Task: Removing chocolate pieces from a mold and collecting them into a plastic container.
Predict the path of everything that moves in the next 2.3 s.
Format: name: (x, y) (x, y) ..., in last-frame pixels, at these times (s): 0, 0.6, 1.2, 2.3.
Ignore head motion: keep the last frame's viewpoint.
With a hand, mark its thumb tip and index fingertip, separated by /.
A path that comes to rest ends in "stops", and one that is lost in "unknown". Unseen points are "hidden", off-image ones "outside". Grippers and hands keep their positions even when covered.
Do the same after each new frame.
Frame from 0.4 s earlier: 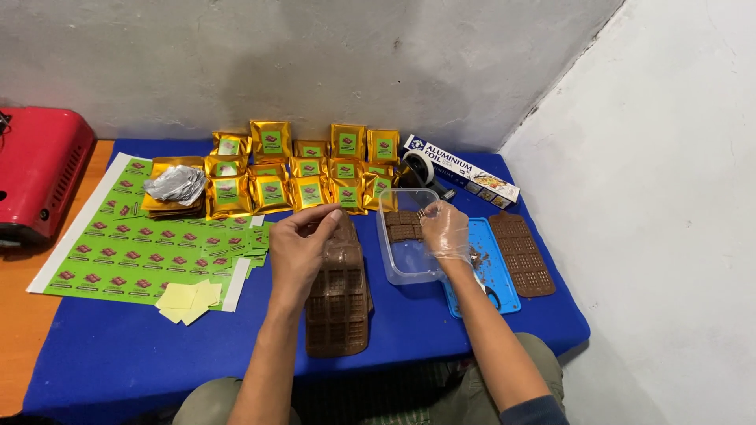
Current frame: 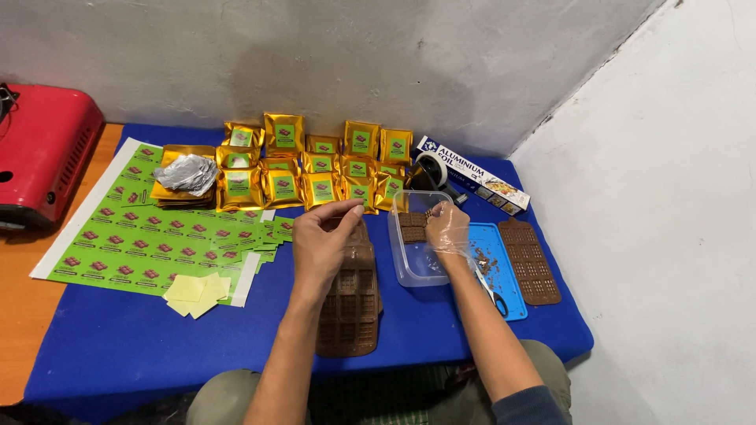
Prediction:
brown silicone chocolate mold: (347, 287) (345, 289) (344, 287) (359, 275)
small chocolate piece: (430, 216) (428, 220) hidden (458, 232)
left hand: (361, 207)/(360, 199) (356, 208)/(357, 198) (353, 206)/(353, 196) (358, 246)/(345, 226)
right hand: (435, 217)/(434, 214) (431, 219)/(430, 216) (429, 224)/(429, 225) (380, 299)/(381, 278)

